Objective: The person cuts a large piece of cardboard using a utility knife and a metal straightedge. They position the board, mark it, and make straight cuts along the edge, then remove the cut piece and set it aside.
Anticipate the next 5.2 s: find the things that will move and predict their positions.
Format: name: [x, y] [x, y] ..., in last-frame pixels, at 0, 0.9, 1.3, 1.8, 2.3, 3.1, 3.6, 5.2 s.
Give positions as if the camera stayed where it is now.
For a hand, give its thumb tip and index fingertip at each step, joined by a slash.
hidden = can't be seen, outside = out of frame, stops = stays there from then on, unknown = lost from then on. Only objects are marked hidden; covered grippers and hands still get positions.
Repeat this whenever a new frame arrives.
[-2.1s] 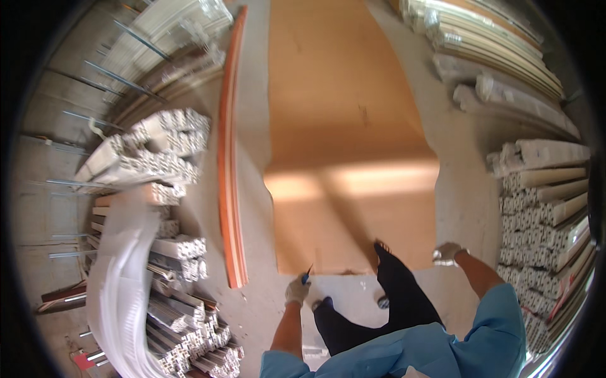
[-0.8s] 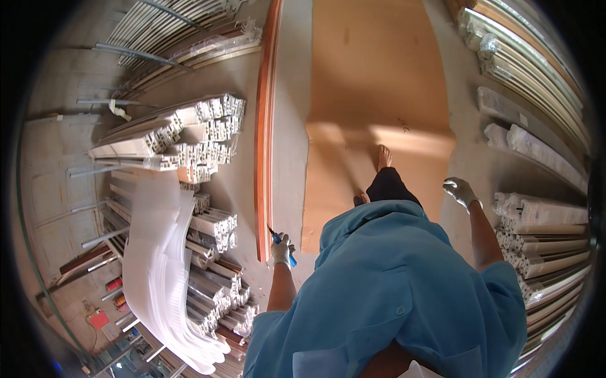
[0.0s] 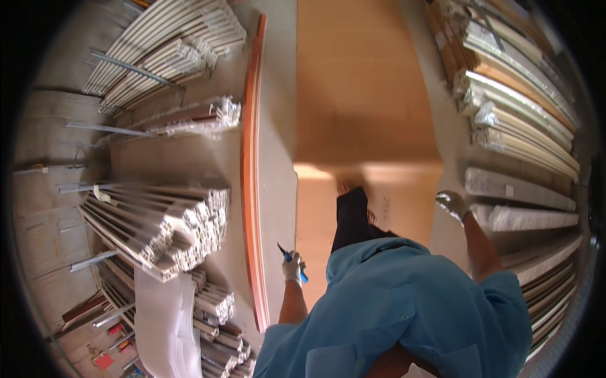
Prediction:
blue utility knife: [291, 260] [302, 66] [304, 25] outside outside outside outside outside
left hand: [297, 253]/[294, 251] [308, 61]/[305, 64] [310, 21]/[307, 25] outside outside outside outside outside
right hand: [437, 202]/[438, 197] [437, 57]/[438, 61] [411, 4]/[413, 7] outside outside outside outside outside

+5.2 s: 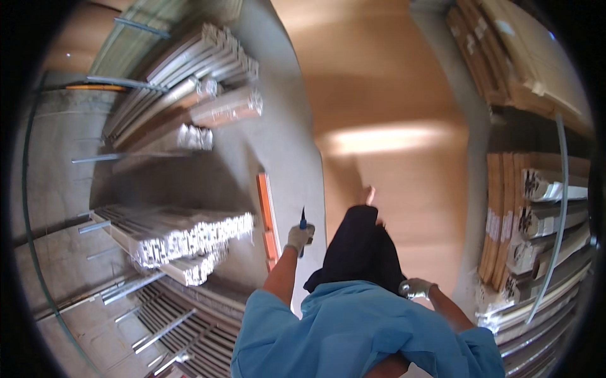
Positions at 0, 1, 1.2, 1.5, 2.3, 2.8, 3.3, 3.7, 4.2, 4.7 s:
blue utility knife: [303, 225] [324, 217] [326, 217] [326, 215] [313, 222] [317, 224] [323, 223] [323, 223] [293, 206] [300, 265]
left hand: [313, 228]/[313, 229] [328, 217]/[326, 219] [329, 216]/[327, 220] [328, 216]/[325, 219] [318, 222]/[316, 225] [323, 219]/[322, 222] [328, 219]/[327, 220] [329, 217]/[329, 219] [304, 205]/[302, 205] [308, 268]/[307, 266]
right hand: [401, 294]/[400, 293] [343, 247]/[346, 245] [341, 252]/[342, 249] [332, 252]/[334, 249] [328, 249]/[330, 246] [339, 248]/[343, 247] [343, 247]/[347, 247] [349, 250]/[352, 251] [349, 274]/[355, 272] [347, 360]/[348, 358]

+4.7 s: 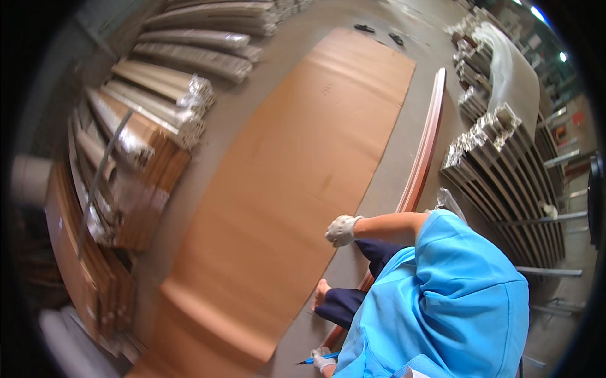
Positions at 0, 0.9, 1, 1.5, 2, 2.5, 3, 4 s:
blue utility knife: [316, 359] [325, 216] [344, 190] [395, 110] [400, 62] [412, 59] [413, 60] [375, 92]
large brown cardboard sheet: [270, 213] [270, 213] [270, 213] [270, 213] [270, 213] [270, 213] [270, 213] [363, 95]
left hand: [314, 351]/[314, 350] [331, 202]/[328, 201] [351, 178]/[346, 178] [401, 110]/[398, 111] [406, 63]/[402, 65] [417, 60]/[415, 62] [417, 61]/[415, 63] [376, 92]/[371, 88]
right hand: [337, 245]/[337, 240] [455, 208]/[453, 212] [458, 200]/[456, 204] [475, 122]/[474, 126] [463, 95]/[462, 97] [450, 72]/[450, 75] [438, 72]/[440, 72] [408, 85]/[410, 89]

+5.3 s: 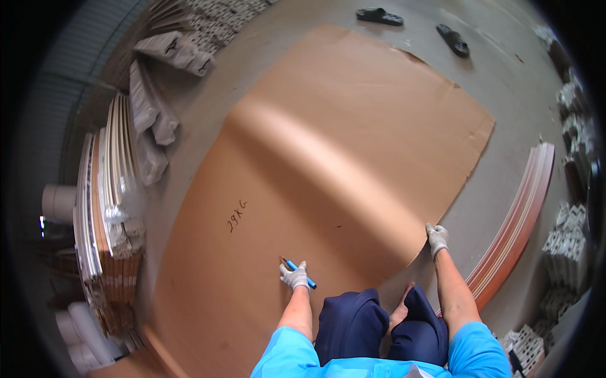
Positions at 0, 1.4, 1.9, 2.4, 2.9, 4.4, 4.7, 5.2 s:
blue utility knife: [297, 271] [312, 272] [314, 270] [307, 274] [295, 284] [67, 308] [89, 333] [97, 316]
large brown cardboard sheet: [256, 274] [289, 234] [298, 230] [230, 327] stops
left hand: [306, 265]/[283, 265] [316, 267]/[297, 266] [318, 265]/[299, 263] [310, 271]/[290, 267] [299, 280]/[278, 276] outside outside outside
right hand: [427, 225]/[429, 234] [443, 213]/[446, 219] [444, 211]/[448, 217] [446, 220]/[454, 221] [403, 254]/[416, 246] [69, 328]/[70, 324] [93, 343]/[93, 341] [98, 317]/[96, 315]

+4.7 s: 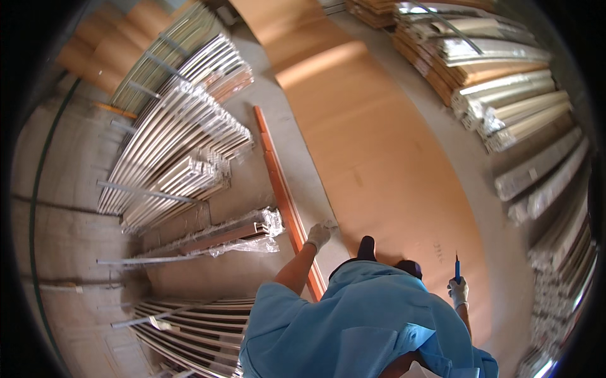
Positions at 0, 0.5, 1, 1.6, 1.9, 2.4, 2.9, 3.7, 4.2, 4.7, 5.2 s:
blue utility knife: [457, 271] [456, 164] [376, 83] [358, 36] [341, 24] [348, 34] [405, 6] [384, 2] [333, 57] [359, 86] [359, 88]
long metal straightedge: [449, 26] [449, 26] [449, 26] [449, 26] [449, 26] [449, 26] [449, 26] [381, 14] [340, 65] [351, 97] [345, 101]
left hand: [336, 228]/[330, 222] [327, 198]/[324, 203] [291, 166]/[291, 169] [285, 83]/[285, 90] [283, 66]/[283, 71] [274, 27]/[273, 31] [310, 26]/[309, 29] [337, 17]/[333, 13] [322, 61]/[321, 59] [330, 99]/[328, 97] [328, 100]/[327, 98]
right hand: [452, 281]/[452, 282] [456, 172]/[458, 172] [379, 88]/[382, 88] [357, 40]/[360, 41] [339, 25]/[342, 28] [343, 34]/[345, 37] [403, 7]/[407, 6] [386, 2]/outside [338, 55]/[337, 56] [362, 84]/[358, 84] [361, 87]/[357, 85]

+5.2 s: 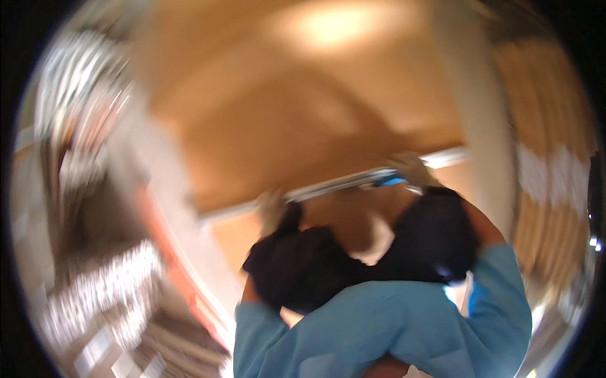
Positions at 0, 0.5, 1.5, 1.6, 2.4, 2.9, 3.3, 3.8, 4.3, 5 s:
blue utility knife: [390, 180] [386, 198] [399, 155] [400, 155] [231, 186] [204, 241] [195, 243] [201, 241] [256, 207] [389, 146]
long metal straightedge: [336, 184] [280, 225] [356, 166] [356, 167] [257, 233] [238, 243] [238, 239] [201, 241] [265, 211] [352, 178]
left hand: [288, 203]/[284, 191] [265, 237]/[258, 233] [305, 188]/[298, 177] [305, 188]/[297, 177] [213, 238]/[200, 241] [205, 247]/[199, 248] [205, 243]/[198, 245] [206, 240]/[201, 242] [213, 223]/[208, 225] [244, 205]/[232, 209]
right hand: [396, 172]/[388, 163] [396, 203]/[383, 188] [409, 152]/[403, 142] [407, 152]/[402, 141] [238, 192]/[246, 187] [213, 242]/[203, 238] [206, 242]/[196, 239] [212, 241]/[203, 237] [270, 209]/[259, 204] [400, 149]/[386, 147]

